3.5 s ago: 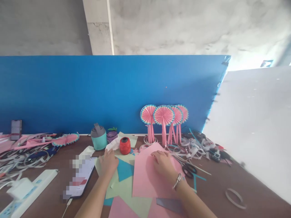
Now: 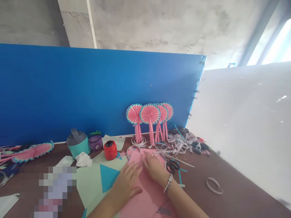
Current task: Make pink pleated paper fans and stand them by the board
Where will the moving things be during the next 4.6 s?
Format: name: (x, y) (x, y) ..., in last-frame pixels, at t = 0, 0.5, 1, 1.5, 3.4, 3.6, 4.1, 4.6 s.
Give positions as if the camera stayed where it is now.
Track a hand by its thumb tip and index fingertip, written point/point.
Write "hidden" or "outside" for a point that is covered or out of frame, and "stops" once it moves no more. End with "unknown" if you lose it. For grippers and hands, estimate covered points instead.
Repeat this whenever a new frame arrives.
crumpled white tissue: (84, 160) (84, 160) (84, 160) hidden hidden (110, 167) (83, 163) (83, 163)
pink paper sheet: (143, 191) (143, 195) (142, 191) (141, 188) (141, 188) (141, 188) (143, 188) (137, 189)
left hand: (141, 190)/(143, 168) (142, 189)/(145, 178) (134, 168)/(137, 168) (85, 159)/(86, 158) unknown
right hand: (144, 160)/(142, 153) (149, 164)/(140, 156) (147, 165)/(143, 158) (148, 163)/(143, 157) (148, 164)/(143, 156) (148, 162)/(143, 160) (152, 164)/(144, 161) (163, 153)/(162, 151)

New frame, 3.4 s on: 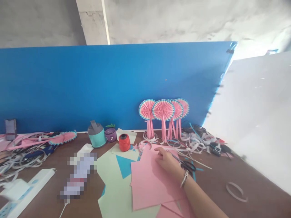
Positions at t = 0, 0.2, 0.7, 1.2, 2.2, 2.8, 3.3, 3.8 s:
crumpled white tissue: hidden (124, 157) (101, 151) stops
white tape strip: hidden hidden hidden hidden (148, 151) (148, 153) (142, 147) (143, 148)
right hand: (160, 159)/(154, 151) (160, 157)/(154, 155) (164, 160)/(156, 155) (175, 150)/(175, 148) (151, 155)/(151, 159) (149, 156)/(151, 162) (157, 150)/(157, 157) (158, 150)/(157, 155)

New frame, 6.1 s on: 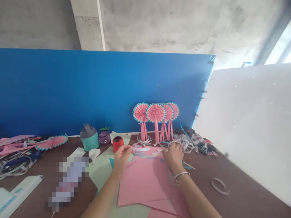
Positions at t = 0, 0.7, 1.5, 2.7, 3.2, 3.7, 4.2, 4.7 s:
white tape strip: (141, 150) (143, 152) (139, 148) (133, 158) (133, 161) stops
left hand: (132, 148)/(132, 148) (136, 149)/(135, 150) (131, 147)/(130, 147) (123, 157)/(123, 159) (121, 162)/(123, 163) stops
right hand: (167, 149)/(172, 145) (146, 155)/(145, 145) (168, 143)/(169, 139) (145, 155)/(149, 160) (145, 158)/(146, 161) stops

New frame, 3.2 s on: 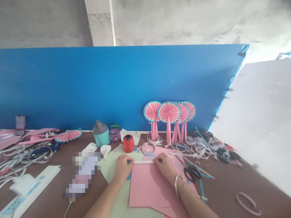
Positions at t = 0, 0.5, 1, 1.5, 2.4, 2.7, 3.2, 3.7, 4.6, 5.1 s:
white tape roll: (148, 148) (148, 148) (148, 148) (148, 148) (148, 148) (148, 148) (158, 144) (150, 155) (153, 154) (162, 159)
left hand: (131, 161)/(133, 163) (130, 162)/(133, 164) (130, 162)/(132, 164) (130, 163)/(132, 165) (146, 174)/(153, 165) (145, 181)/(152, 174) (143, 173)/(147, 169) (141, 163)/(140, 149) (139, 159)/(140, 162) (140, 159)/(140, 162)
right hand: (156, 160)/(157, 163) (156, 160)/(156, 164) (156, 160)/(156, 164) (157, 161)/(156, 164) (161, 160)/(156, 155) (159, 156)/(152, 150) (160, 148)/(158, 151) (156, 165)/(149, 166) (155, 163)/(151, 164) (160, 159)/(160, 164)

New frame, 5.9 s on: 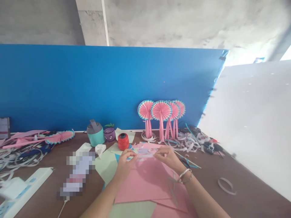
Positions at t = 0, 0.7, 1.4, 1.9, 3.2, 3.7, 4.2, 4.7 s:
white tape roll: (163, 154) hidden hidden (176, 148) stops
white tape strip: (146, 156) (146, 156) (146, 151) (160, 151) (151, 159) stops
left hand: (137, 156)/(137, 158) (136, 155)/(137, 159) (131, 158)/(134, 158) (135, 154)/(135, 158) (142, 158)/(144, 160) stops
right hand: (154, 154)/(156, 161) (156, 155)/(156, 160) (158, 148)/(157, 153) (162, 153)/(157, 148) (160, 159)/(159, 161) stops

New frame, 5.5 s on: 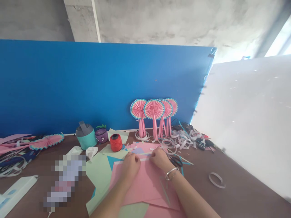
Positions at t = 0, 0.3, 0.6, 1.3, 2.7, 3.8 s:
right hand: (154, 158)/(152, 158) (154, 158)/(152, 157) (157, 158)/(155, 155) (153, 157)/(153, 157) (148, 153)/(147, 155) (144, 156)/(142, 159)

